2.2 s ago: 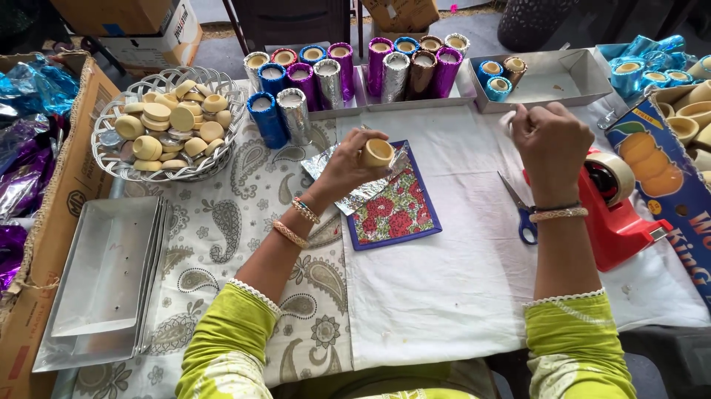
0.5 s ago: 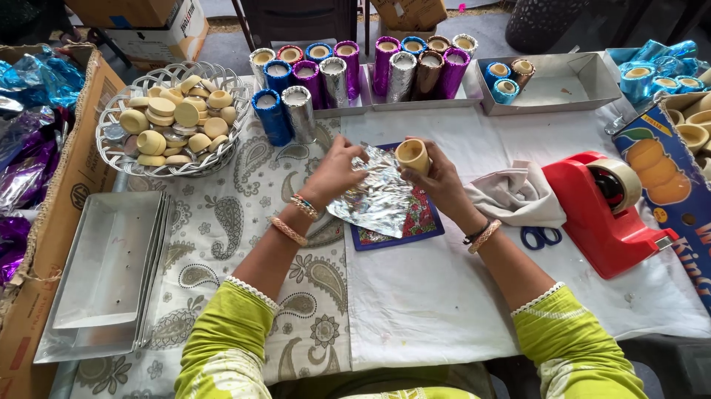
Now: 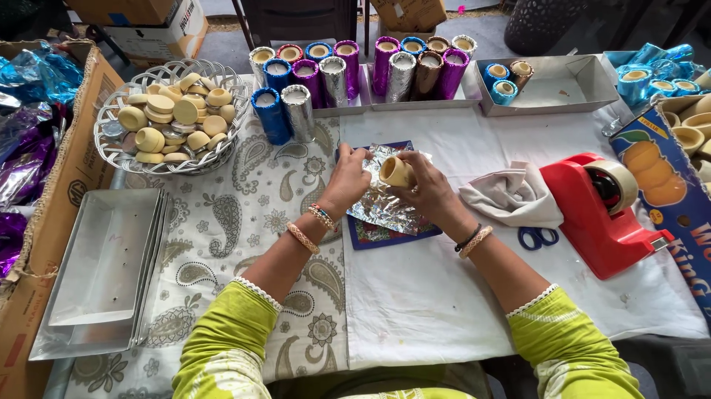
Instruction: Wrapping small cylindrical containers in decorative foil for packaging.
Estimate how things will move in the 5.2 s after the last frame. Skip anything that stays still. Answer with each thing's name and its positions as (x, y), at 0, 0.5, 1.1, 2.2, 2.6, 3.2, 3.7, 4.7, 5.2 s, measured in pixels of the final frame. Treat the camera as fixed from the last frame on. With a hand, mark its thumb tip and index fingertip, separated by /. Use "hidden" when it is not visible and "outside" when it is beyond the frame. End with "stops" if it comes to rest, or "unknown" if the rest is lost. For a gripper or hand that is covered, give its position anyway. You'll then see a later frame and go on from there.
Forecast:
blue and silver foil sheet: (383, 197) (379, 194) (387, 191) (389, 175) (386, 174) (388, 178) (385, 176) (392, 177) (395, 173)
left hand: (366, 175)/(370, 159) (344, 179)/(354, 174) (357, 224)/(367, 197) (381, 178)/(372, 169) (385, 189)/(378, 163) (383, 174)/(371, 175) (376, 167)/(371, 169) (391, 173)/(382, 169) (389, 172)/(383, 169)
right hand: (389, 189)/(400, 157) (390, 189)/(389, 157) (398, 199)/(394, 173) (387, 191)/(396, 174) (393, 188)/(400, 171) (397, 177)/(401, 174) (397, 175)/(394, 168) (414, 155)/(405, 150) (634, 159)/(628, 155)

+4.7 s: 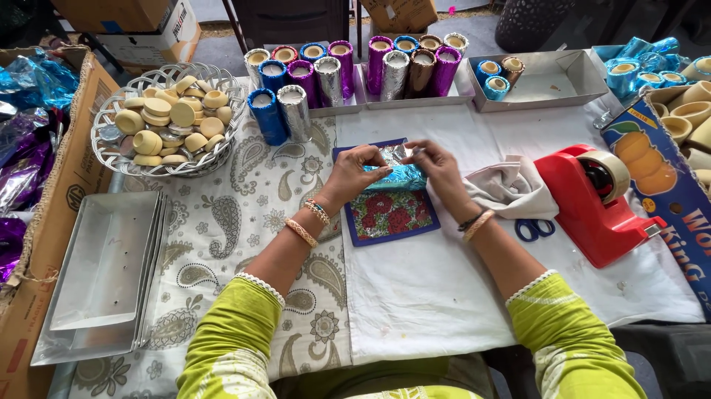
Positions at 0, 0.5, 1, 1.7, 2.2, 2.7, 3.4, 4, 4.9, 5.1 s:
left hand: (391, 171)/(382, 167) (389, 170)/(383, 167) (392, 171)/(384, 168) (394, 172)/(385, 170) (394, 173)/(383, 171) (394, 174)/(383, 171) (395, 173)/(385, 170) (396, 171)/(387, 165) (394, 166)/(381, 153) (393, 166)/(381, 153)
right hand: (413, 153)/(404, 148) (627, 152)/(621, 148) (644, 215)/(650, 210) (672, 224)/(679, 224) (681, 234)/(707, 233) (665, 244)/(681, 252) (657, 237)/(652, 241) (508, 191)/(508, 183) (390, 161)/(391, 159) (391, 163)/(392, 160)

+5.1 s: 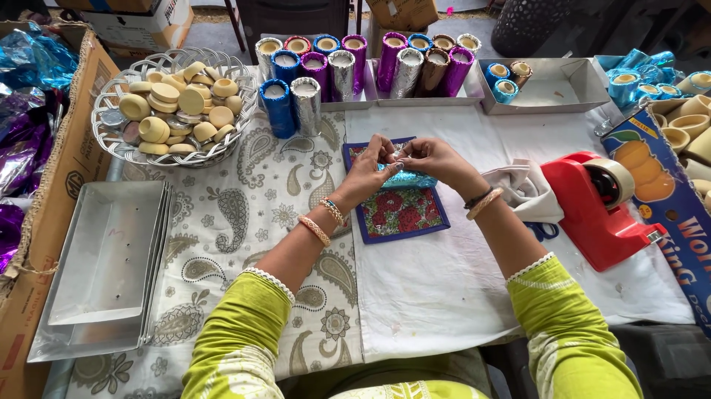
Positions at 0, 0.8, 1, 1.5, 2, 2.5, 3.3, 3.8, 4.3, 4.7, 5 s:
blue and silver foil sheet: (407, 177) (399, 171) (400, 173) (392, 173) (392, 172) (402, 170) (410, 173) (410, 172) (416, 168) (414, 172) (407, 171)
left hand: (404, 165)/(391, 152) (406, 175)/(395, 166) (402, 173)/(391, 166) (382, 153)/(380, 141) (389, 149)/(384, 146) (394, 157)/(391, 156) (391, 170)/(402, 164) (392, 179)/(401, 168) (394, 181)/(400, 174) (394, 179)/(401, 170) (394, 183)/(399, 176)
right hand: (400, 161)/(401, 158) (404, 189)/(399, 165) (406, 190)/(399, 166) (407, 188)/(401, 166) (408, 187)/(397, 163) (407, 184)/(406, 144) (407, 189)/(411, 160) (410, 186)/(413, 161) (415, 185)/(428, 152) (417, 183)/(410, 163) (416, 184)/(413, 166)

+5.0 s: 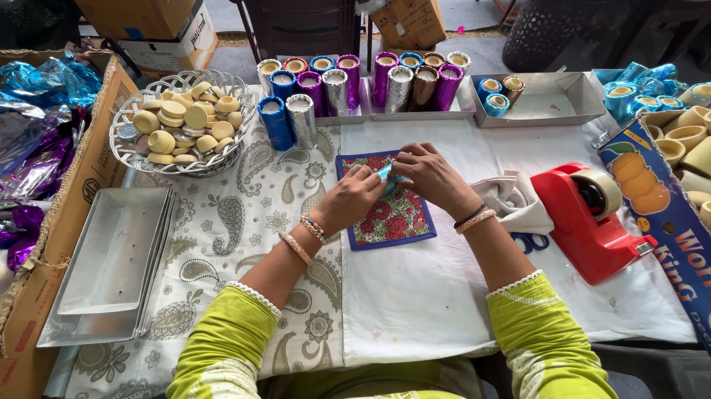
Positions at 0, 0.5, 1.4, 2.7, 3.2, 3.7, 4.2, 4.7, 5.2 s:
left hand: (374, 189)/(380, 182) (359, 194)/(365, 185) (383, 189)/(383, 169) (382, 190)/(384, 174) (382, 190)/(383, 174) (383, 189)/(385, 170) (380, 189)/(385, 170) (372, 185)/(388, 170) (374, 186)/(387, 170)
right hand: (397, 190)/(393, 173) (396, 191)/(391, 173) (394, 188)/(390, 170) (414, 171)/(412, 164) (399, 175)/(389, 163) (399, 180)/(400, 177) (567, 181)/(575, 182) (646, 229)/(658, 233) (660, 230)/(654, 234)

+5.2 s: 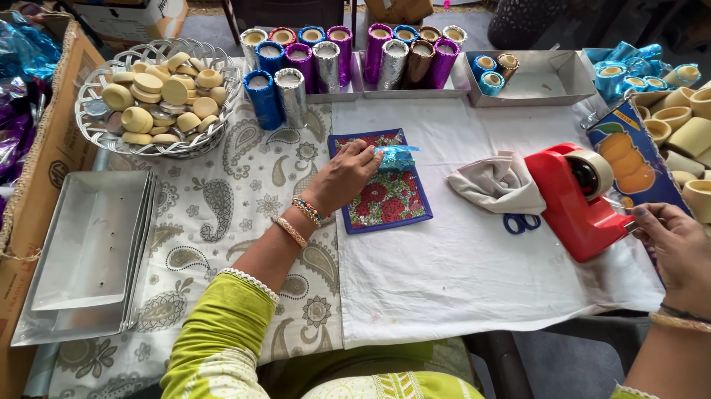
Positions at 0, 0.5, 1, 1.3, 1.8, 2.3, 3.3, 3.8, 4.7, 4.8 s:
left hand: (366, 166)/(380, 150) (368, 166)/(381, 150) (368, 168)/(380, 150) (369, 168)/(380, 150) (369, 168)/(381, 150) (370, 167)/(380, 151) (370, 165)/(380, 151) (371, 166)/(381, 156) (380, 172)/(386, 147) (381, 175)/(380, 140)
right hand: (640, 209)/(634, 213) (649, 219)/(659, 218) (644, 228)/(666, 234) (645, 233)/(673, 239) (640, 240)/(654, 247) (607, 248)/(630, 255) (387, 147)/(397, 137) (382, 151)/(389, 138) (405, 173)/(413, 140) (405, 173)/(413, 140)

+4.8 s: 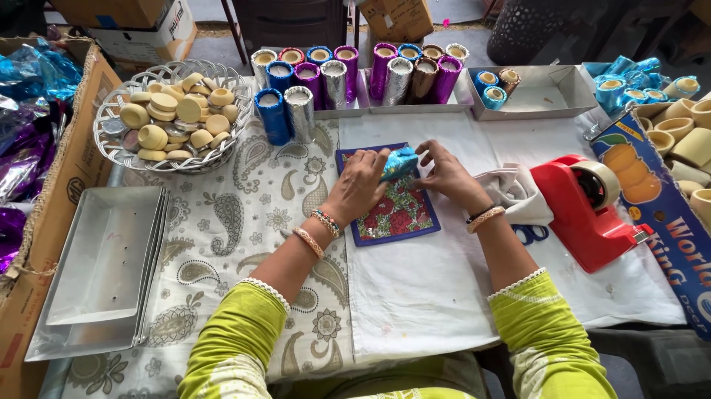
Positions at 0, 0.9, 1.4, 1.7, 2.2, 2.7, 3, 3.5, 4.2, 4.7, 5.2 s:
blue and silver foil sheet: (399, 164) (391, 163) (385, 166) (386, 166) (385, 166) (385, 168) (386, 167) (387, 168) (388, 170) stops
left hand: (389, 187)/(388, 153) (389, 165)/(384, 144) (382, 160)/(365, 147) (384, 156)/(369, 153) (384, 162)/(373, 146) (383, 154)/(380, 141) (391, 152)/(384, 144) (382, 158)/(378, 135) (383, 154)/(378, 132) (382, 157)/(381, 135) (390, 166)/(390, 153)
right hand: (412, 185)/(420, 152) (399, 174)/(393, 150) (403, 160)/(410, 152) (388, 171)/(402, 159) (404, 162)/(405, 162) (388, 170)/(401, 155) (388, 167)/(395, 152) (389, 164)/(397, 153) (392, 165)/(401, 147) (391, 164)/(391, 149) (398, 166)/(399, 159)

